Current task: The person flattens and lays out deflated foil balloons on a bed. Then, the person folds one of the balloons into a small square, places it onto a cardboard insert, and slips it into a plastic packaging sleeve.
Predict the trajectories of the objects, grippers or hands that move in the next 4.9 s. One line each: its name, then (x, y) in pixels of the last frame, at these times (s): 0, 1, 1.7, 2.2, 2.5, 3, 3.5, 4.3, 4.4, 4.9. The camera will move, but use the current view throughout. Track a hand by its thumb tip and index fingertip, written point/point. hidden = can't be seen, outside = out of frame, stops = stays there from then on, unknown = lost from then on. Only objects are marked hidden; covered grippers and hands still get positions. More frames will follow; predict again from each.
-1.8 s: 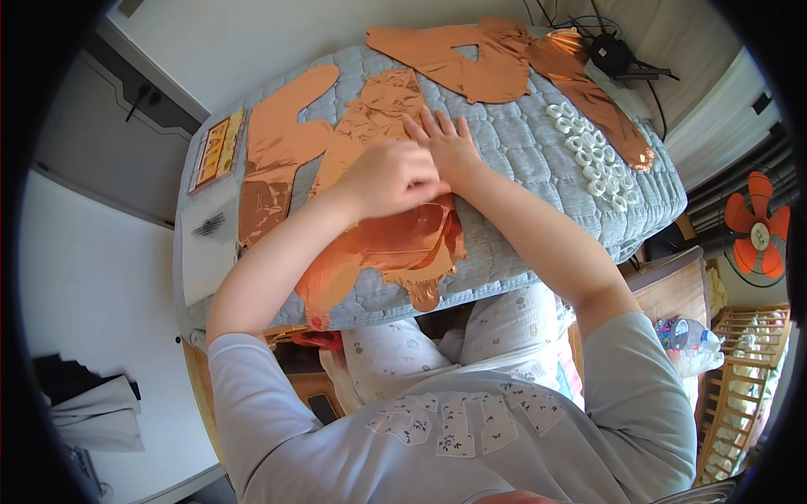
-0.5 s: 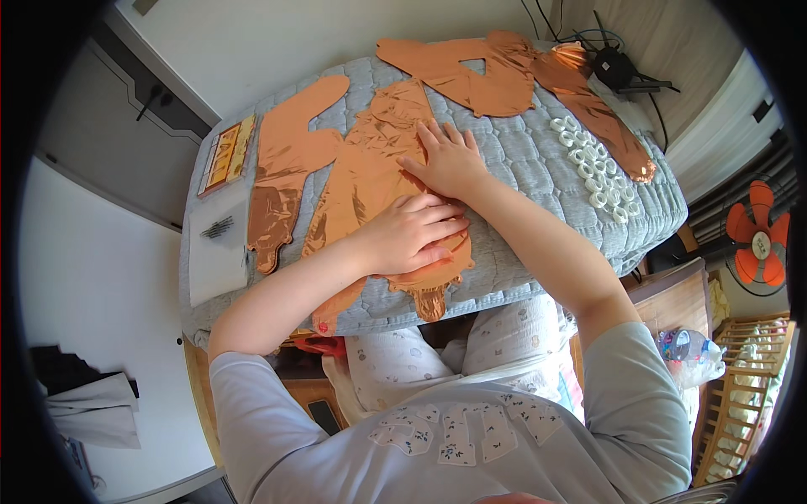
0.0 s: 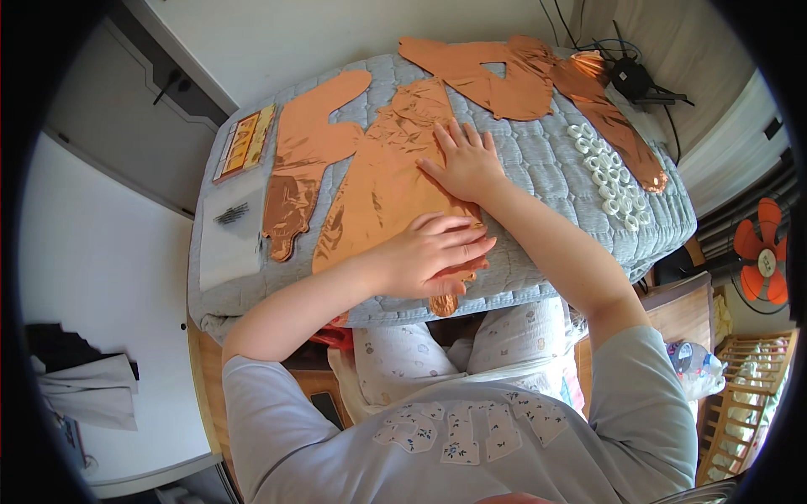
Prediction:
copper foil letter balloon with red valve sticker: (401, 189) (404, 194) (403, 188) (404, 187) (405, 186) (405, 188) (405, 195) (403, 197) (403, 195) (428, 187)
left hand: (466, 288)/(490, 244) (392, 242)/(396, 235) (450, 261)/(449, 219) (446, 268)/(428, 194) (444, 267)/(432, 185) (446, 274)/(431, 185) (453, 299)/(441, 249) (336, 283)/(316, 284) (335, 276)/(321, 275) (452, 241)/(451, 232)

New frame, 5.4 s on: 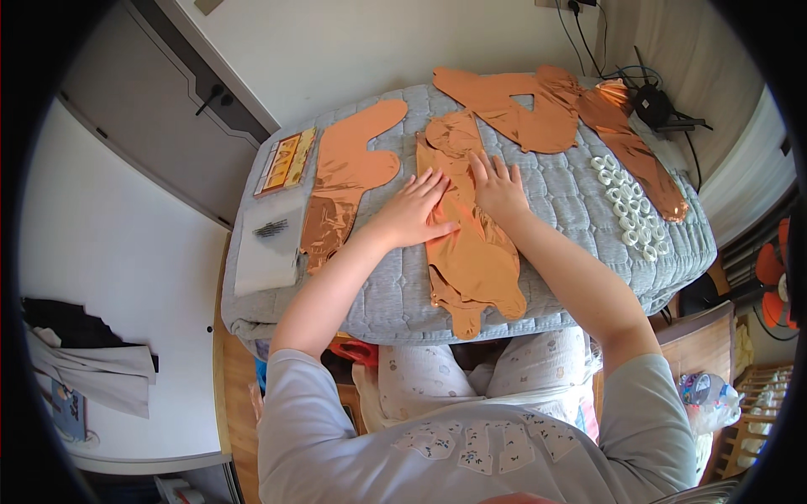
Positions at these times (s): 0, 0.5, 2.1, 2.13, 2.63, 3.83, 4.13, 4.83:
left hand: (454, 230)/(443, 175) (461, 234)/(443, 176) (451, 207)/(464, 184) (450, 204)/(464, 184) (429, 181)/(425, 156) (452, 215)/(454, 181) (460, 227)/(459, 184) (466, 234)/(464, 184)
right hand: (476, 182)/(474, 154) (469, 184)/(479, 171) (453, 274)/(432, 262) (453, 275)/(432, 263) (451, 277)/(429, 268) (450, 283)/(425, 262) (476, 209)/(474, 189) (519, 236)/(494, 219)

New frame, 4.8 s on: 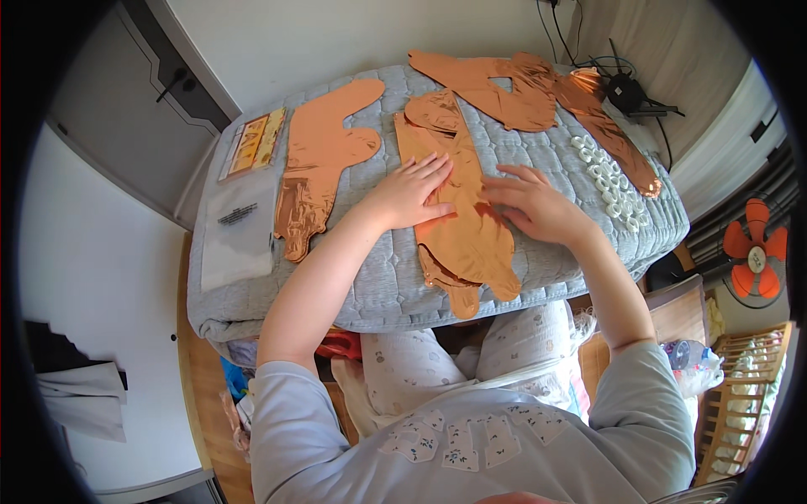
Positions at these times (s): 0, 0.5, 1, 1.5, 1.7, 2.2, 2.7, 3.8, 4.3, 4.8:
copper foil letter balloon with red valve sticker: (454, 195) (451, 198) (444, 193) (437, 186) (448, 184) (446, 192) stops
right hand: (508, 210)/(484, 193) (501, 230)/(479, 224) (465, 247)/(454, 230) (460, 257)/(449, 237) (467, 254)/(457, 235) (464, 249)/(453, 232) stops

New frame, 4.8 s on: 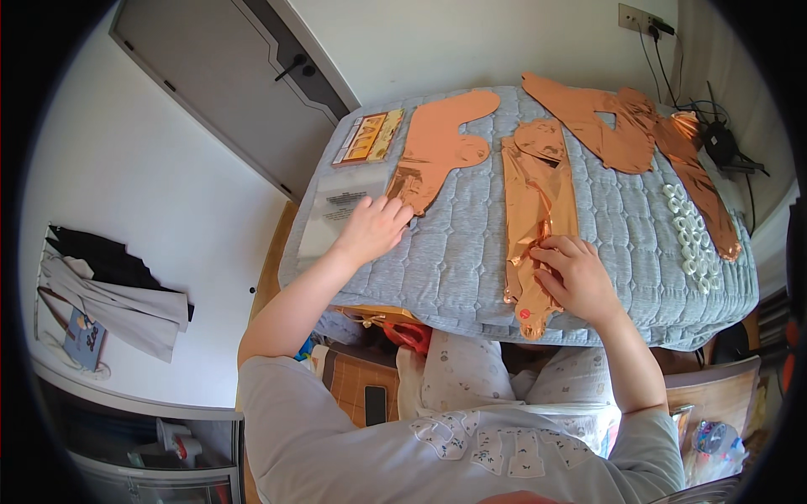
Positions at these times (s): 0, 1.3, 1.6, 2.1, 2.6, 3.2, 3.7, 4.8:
left hand: (398, 231)/(409, 214) (481, 230)/(484, 218) (542, 225)/(544, 216) (550, 227)/(553, 211) (552, 223)/(551, 208) (556, 218)/(549, 201) (557, 220)/(550, 203) (537, 253)/(551, 218)
right hand: (545, 274)/(538, 255) (545, 272)/(541, 255) (545, 275)/(539, 257) (543, 280)/(540, 260) (542, 280)/(539, 261) (542, 281)/(538, 262) (544, 282)/(540, 270) (551, 277)/(550, 267)

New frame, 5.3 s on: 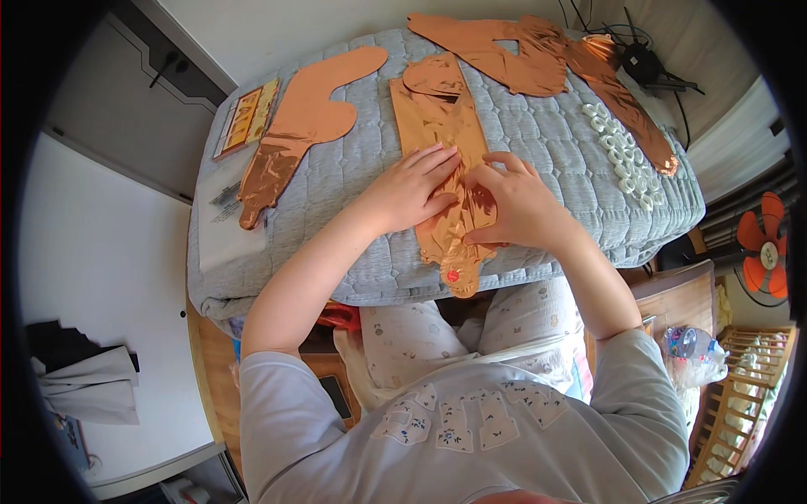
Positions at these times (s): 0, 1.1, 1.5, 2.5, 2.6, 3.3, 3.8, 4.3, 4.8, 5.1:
copper foil letter balloon with red valve sticker: (445, 166) (447, 165) (448, 164) (453, 194) (454, 199) (461, 212) (458, 215) (458, 215) (458, 211) (460, 169)
left hand: (452, 199)/(456, 155) (449, 202)/(455, 137) (454, 203)/(453, 135) (452, 236)/(464, 191) (453, 241)/(463, 195) (432, 291)/(456, 242) (437, 268)/(459, 245) (437, 269)/(461, 245) (436, 268)/(461, 242) (437, 228)/(433, 229)
right hand: (478, 235)/(473, 186) (483, 252)/(444, 157) (478, 222)/(459, 147) (506, 231)/(478, 202) (503, 236)/(477, 214) (503, 261)/(483, 248) (503, 250)/(484, 232) (507, 254)/(485, 233) (492, 277)/(478, 252) (480, 219)/(480, 212)

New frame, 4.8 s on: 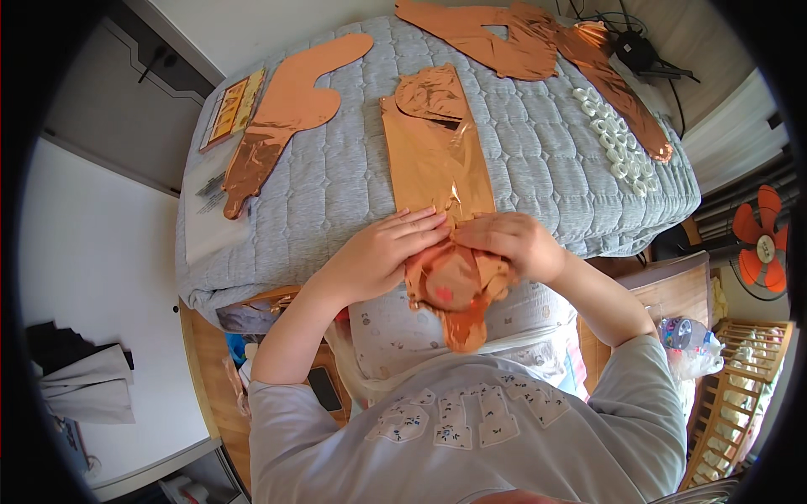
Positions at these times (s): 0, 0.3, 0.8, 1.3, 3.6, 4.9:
copper foil letter balloon with red valve sticker: (440, 195) (442, 153) (433, 153) (435, 153) (440, 164) (450, 187)
left hand: (419, 255)/(444, 227) (419, 213)/(416, 215) (412, 216)/(392, 180) (447, 250)/(449, 201) (417, 253)/(402, 249) (415, 253)/(424, 207)
right hand: (476, 263)/(462, 237) (464, 204)/(464, 196) (450, 189)/(448, 185) (452, 189)/(451, 187) (501, 242)/(508, 233) (501, 234)/(483, 202)

